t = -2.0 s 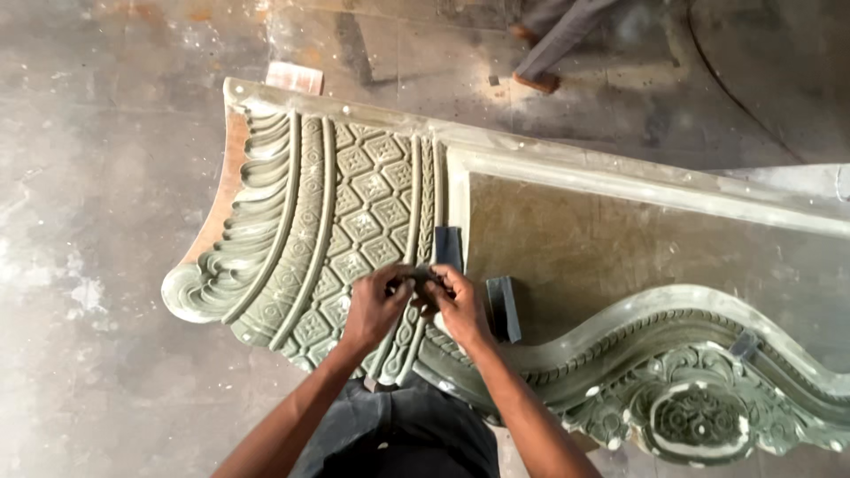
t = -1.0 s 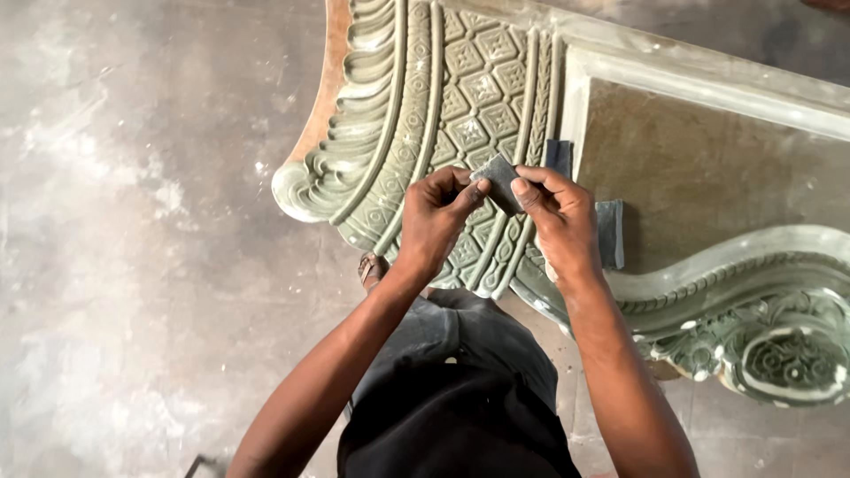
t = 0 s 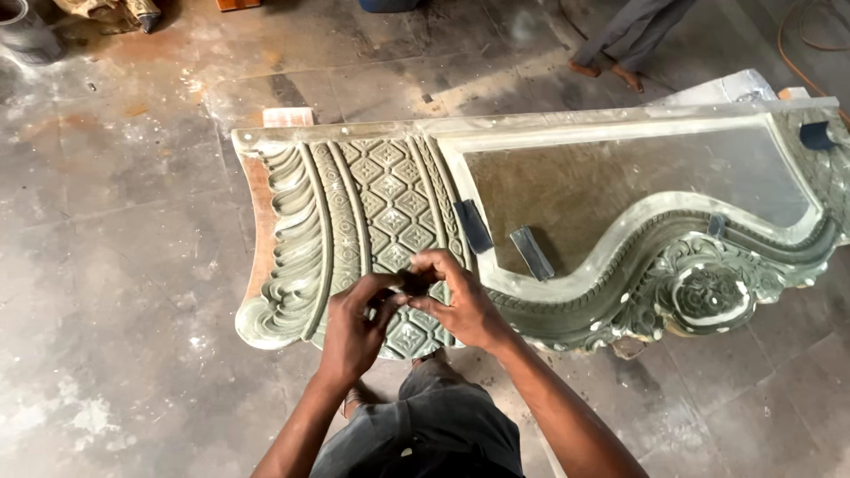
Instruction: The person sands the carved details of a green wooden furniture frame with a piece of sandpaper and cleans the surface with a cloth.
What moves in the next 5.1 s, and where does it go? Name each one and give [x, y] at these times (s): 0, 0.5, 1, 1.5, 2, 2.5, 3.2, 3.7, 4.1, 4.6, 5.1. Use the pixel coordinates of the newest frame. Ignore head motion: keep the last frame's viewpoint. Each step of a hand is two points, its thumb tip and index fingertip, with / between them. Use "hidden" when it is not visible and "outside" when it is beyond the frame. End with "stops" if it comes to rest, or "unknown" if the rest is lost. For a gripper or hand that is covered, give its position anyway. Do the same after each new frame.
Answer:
folded dark grey sandpaper piece: [413, 281] [405, 311] [404, 314] [403, 305] [461, 287] [463, 293] [464, 313] [461, 311] [456, 297] [473, 296] [468, 313]
left hand: [403, 298]/[401, 283] [386, 312]/[381, 307] [384, 315]/[379, 291] [382, 314]/[389, 311] [437, 294]/[442, 293] [438, 299]/[446, 297] [444, 301]/[450, 286] [439, 311]/[443, 283] [454, 306]/[441, 285] [460, 306]/[446, 296] [453, 331]/[440, 318]
right hand: [406, 305]/[413, 272] [393, 324]/[397, 303] [388, 322]/[388, 310] [402, 317]/[419, 284] [476, 282]/[469, 286] [474, 288]/[470, 290] [477, 303]/[460, 294] [466, 302]/[464, 309] [455, 311]/[465, 286] [465, 312]/[466, 292] [458, 325]/[456, 311]

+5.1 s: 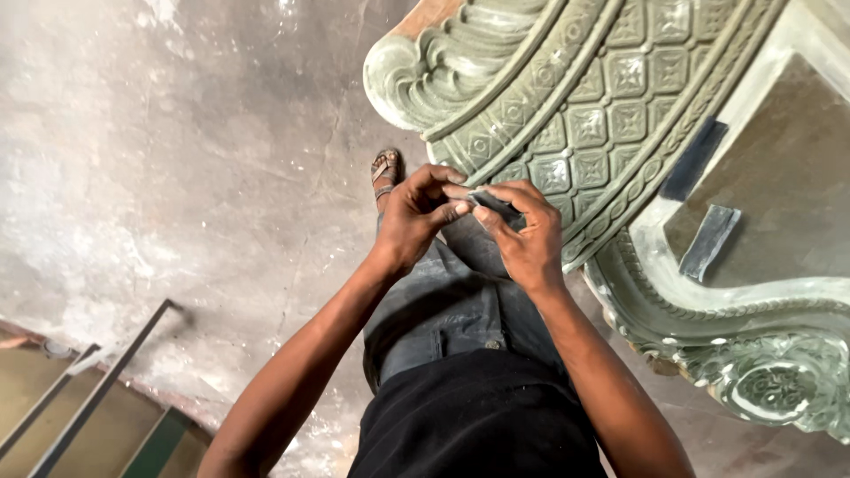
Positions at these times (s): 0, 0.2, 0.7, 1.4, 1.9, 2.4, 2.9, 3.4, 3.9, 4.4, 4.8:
folded dark grey sandpaper piece: [495, 206] [492, 202] [494, 190] [480, 148] [494, 159] [498, 170] [509, 150] [503, 139] [497, 127] [509, 136] [513, 145]
left hand: [464, 208]/[462, 184] [471, 193]/[462, 168] [440, 94]/[394, 29] [424, 85]/[386, 25] [438, 97]/[377, 32] [443, 97]/[375, 27] [424, 86]/[414, 38] [431, 82]/[418, 47] [429, 83]/[416, 41] [423, 74]/[414, 33] [420, 74]/[409, 34]
right hand: [476, 210]/[485, 193] [475, 200]/[477, 189] [484, 175]/[484, 162] [464, 142]/[469, 129] [476, 147]/[480, 135] [481, 156]/[482, 145] [490, 137]/[497, 129] [487, 125]/[491, 120] [477, 119]/[483, 110] [492, 129]/[496, 117] [500, 130]/[500, 119]

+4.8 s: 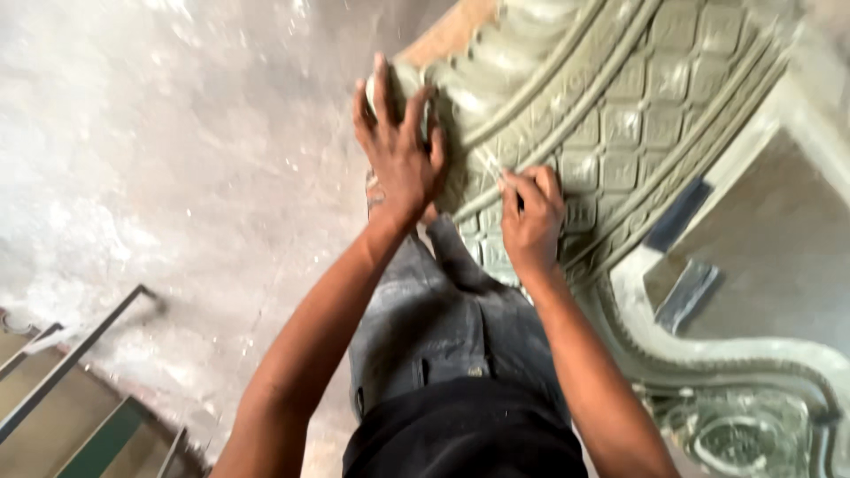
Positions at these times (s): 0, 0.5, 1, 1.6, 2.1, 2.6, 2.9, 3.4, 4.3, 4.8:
folded dark grey sandpaper piece: [515, 195] [509, 171] [517, 165] [523, 173] [531, 163] [506, 134] [513, 149] [532, 124] [545, 131] [532, 105]
left hand: [434, 121]/[429, 86] [433, 123]/[429, 84] [395, 117]/[423, 49] [441, 117]/[446, 66] [430, 117]/[443, 67] [431, 116]/[443, 66] [430, 114]/[437, 67] [443, 117]/[433, 73] [448, 115]/[429, 65] [444, 118]/[438, 68]
right hand: [504, 179]/[505, 170] [495, 162]/[497, 153] [499, 157]/[503, 147] [505, 161]/[507, 152] [514, 151]/[517, 145] [492, 132]/[496, 123] [497, 143]/[502, 129] [513, 116]/[521, 108] [529, 117]/[528, 112] [513, 95]/[519, 92]

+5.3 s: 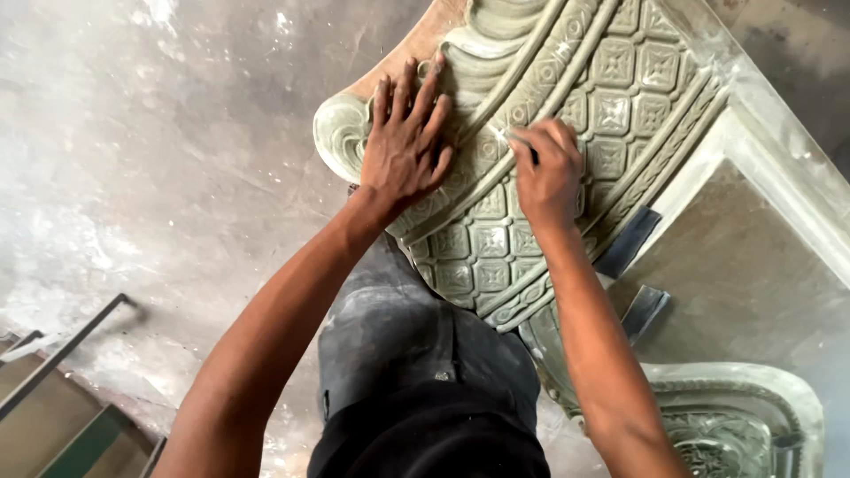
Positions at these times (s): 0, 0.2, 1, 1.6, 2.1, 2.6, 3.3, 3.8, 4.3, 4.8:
folded dark grey sandpaper piece: [529, 150] [521, 140] [533, 131] [531, 105] [542, 122] [519, 110] [543, 106] [547, 103] [545, 85] [544, 79]
left hand: [449, 145]/[443, 95] [453, 140]/[445, 87] [457, 106]/[441, 83] [460, 107]/[446, 75] [458, 114]/[457, 50] [450, 116]/[461, 56] [458, 117]/[457, 65] [461, 110]/[457, 65] stops
right hand: [513, 143]/[517, 136] [510, 132]/[512, 125] [516, 117]/[518, 113] [512, 98]/[518, 92] [530, 108]/[532, 111] [504, 105]/[509, 98] [528, 96]/[529, 90] [530, 93]/[529, 90] [531, 79]/[533, 77] [530, 80]/[534, 73]

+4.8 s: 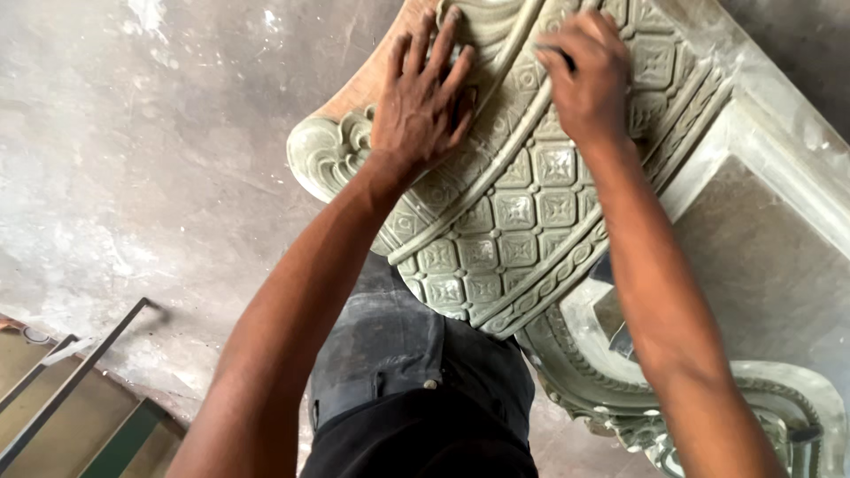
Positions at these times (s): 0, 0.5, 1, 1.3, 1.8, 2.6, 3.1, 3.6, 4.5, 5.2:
folded dark grey sandpaper piece: [560, 56] [560, 55] [574, 67] [555, 45] [577, 57] [548, 46] [572, 23] [601, 43] [601, 31] [587, 4]
left hand: [472, 93]/[466, 44] [475, 94]/[467, 45] [471, 95]/[465, 45] [472, 89]/[466, 41] [473, 84]/[467, 34] [479, 92]/[483, 26] [500, 79]/[501, 23] [500, 80]/[504, 18] [494, 75]/[496, 21] [496, 78]/[504, 14]
right hand: [545, 58]/[549, 50] [543, 51]/[548, 42] [551, 57]/[558, 54] [540, 40]/[542, 36] [562, 41]/[559, 39] [535, 46]/[536, 38] [554, 19]/[561, 7] [584, 28]/[581, 23] [583, 31]/[583, 25] outside

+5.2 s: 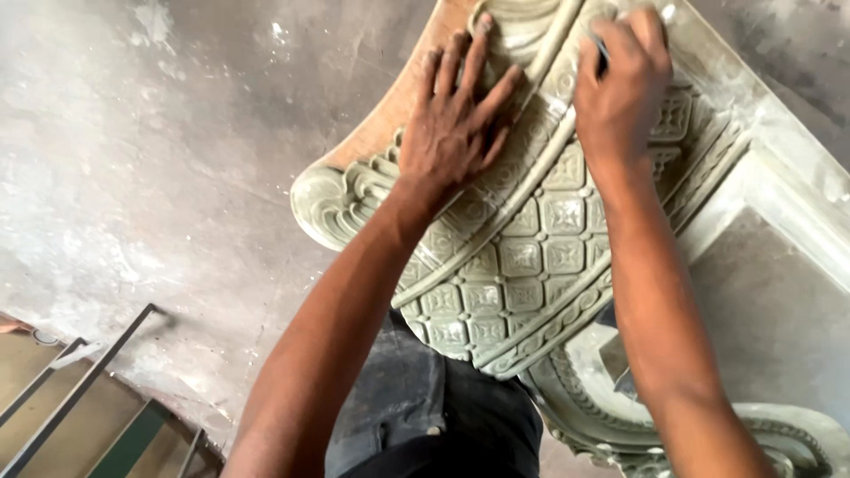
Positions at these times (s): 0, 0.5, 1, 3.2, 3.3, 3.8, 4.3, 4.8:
folded dark grey sandpaper piece: [599, 52] [627, 59] [605, 50] outside [612, 36] [582, 129] [582, 80] [585, 76]
left hand: [510, 119]/[516, 60] [509, 123]/[512, 68] [511, 119]/[513, 67] [502, 108]/[500, 55] [502, 109]/[500, 55] [460, 113]/[476, 35] [464, 106]/[472, 63] [477, 110]/[472, 72]
right hand: [587, 39]/[595, 23] [606, 57]/[616, 53] [589, 48]/[597, 50] [635, 23]/[641, 5] [601, 58]/[606, 41] [554, 120]/[564, 122] [563, 70]/[572, 71] [563, 69]/[569, 65]

